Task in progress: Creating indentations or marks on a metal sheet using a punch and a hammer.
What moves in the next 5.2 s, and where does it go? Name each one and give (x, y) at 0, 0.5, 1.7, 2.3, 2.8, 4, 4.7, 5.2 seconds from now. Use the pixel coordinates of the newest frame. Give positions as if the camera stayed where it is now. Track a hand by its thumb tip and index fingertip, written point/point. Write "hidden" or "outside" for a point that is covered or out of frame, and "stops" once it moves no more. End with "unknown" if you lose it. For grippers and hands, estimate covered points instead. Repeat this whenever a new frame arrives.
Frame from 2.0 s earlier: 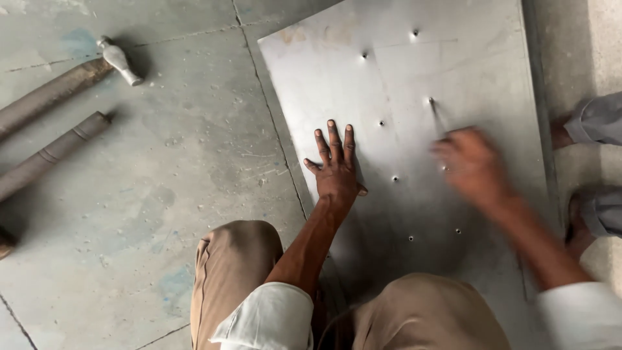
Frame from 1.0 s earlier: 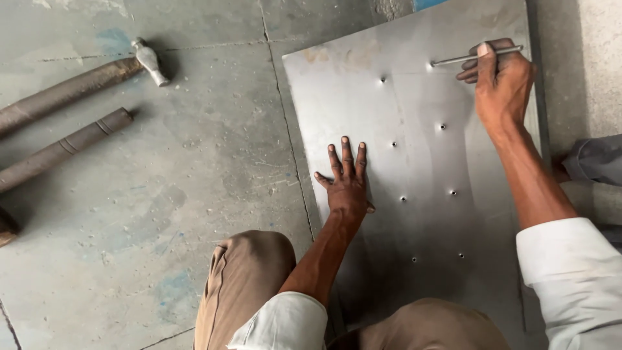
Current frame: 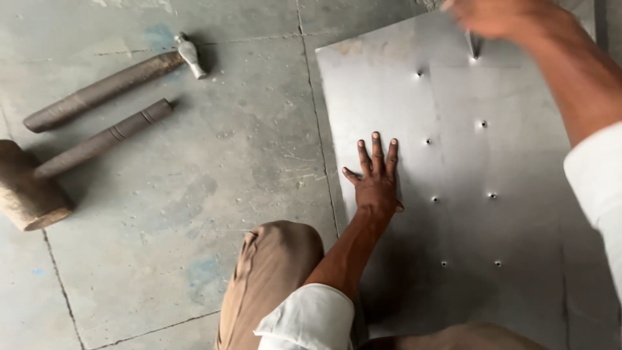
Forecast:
long perforated metal sheet: (466, 180) (466, 180) (466, 180) (466, 180) (466, 180) outside outside outside
thin steel punch: (468, 35) (511, 51) (422, 34) (452, 39) (458, 89) hidden outside outside
left hand: (403, 210)/(393, 138) (410, 207)/(405, 134) (415, 202)/(414, 128) (419, 206)/(416, 131) (408, 208)/(400, 135) outside outside outside
right hand: (478, 18)/(474, 13) (527, 36)/(510, 50) (427, 48)/(425, 52) (411, 61)/(414, 57) (452, 93)/(448, 95) outside outside outside

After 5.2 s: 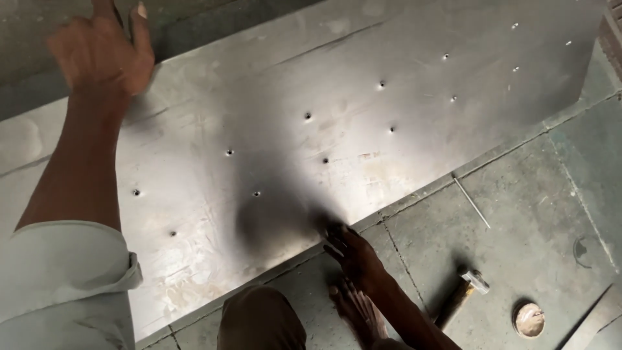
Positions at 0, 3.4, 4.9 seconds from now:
long perforated metal sheet: (253, 165) outside (78, 215)
hammer with yellowish wooden handle: (458, 300) hidden outside
left hand: (137, 14)/(106, 12) outside outside

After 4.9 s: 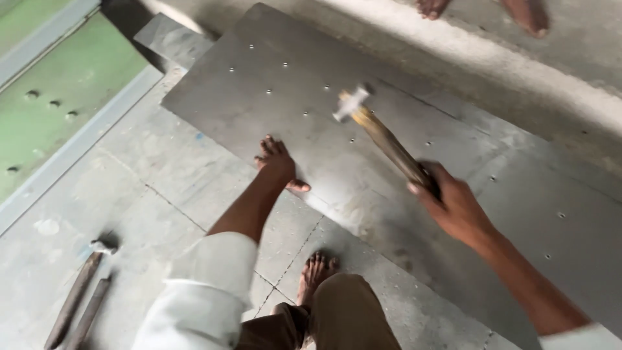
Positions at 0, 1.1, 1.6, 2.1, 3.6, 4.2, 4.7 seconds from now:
hammer with yellowish wooden handle: (389, 144) (375, 95) (348, 120) (342, 120) (317, 89) (289, 77) (279, 51)
left hand: (309, 190)/(276, 141) (280, 158)/(265, 107) (280, 154)/(259, 105) (281, 150)/(258, 100) (281, 146)/(255, 98) (280, 124)/(240, 88) (279, 119)/(239, 81)
right hand: (410, 190)/(416, 168) (382, 138)/(387, 114) (367, 141)/(366, 126) (364, 137)/(358, 115) (337, 104)/(349, 100) (309, 94)/(319, 88) (302, 80)/(316, 81)

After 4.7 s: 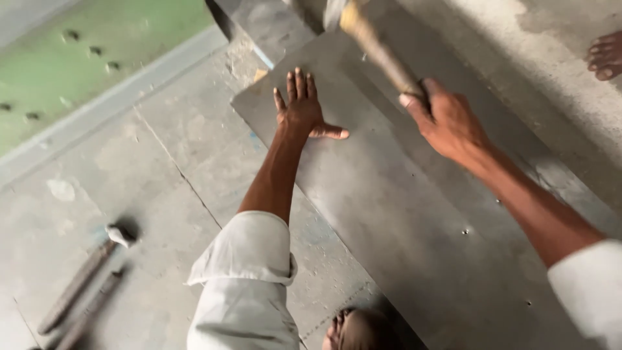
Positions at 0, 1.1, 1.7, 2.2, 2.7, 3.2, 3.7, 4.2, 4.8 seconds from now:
hammer with yellowish wooden handle: (382, 56) outside (558, 286) (537, 323) (539, 335) outside outside outside outside
left hand: (348, 143)/(308, 76) (382, 258)/(384, 179) (385, 263)/(388, 182) (385, 287)/(402, 209) (391, 313)/(423, 231) (390, 315)/(424, 234) (399, 329)/(440, 254) (404, 333)/(441, 255) (408, 331)/(436, 246)
right hand: (403, 109)/(420, 113) outside outside/(540, 342) outside outside outside outside outside outside

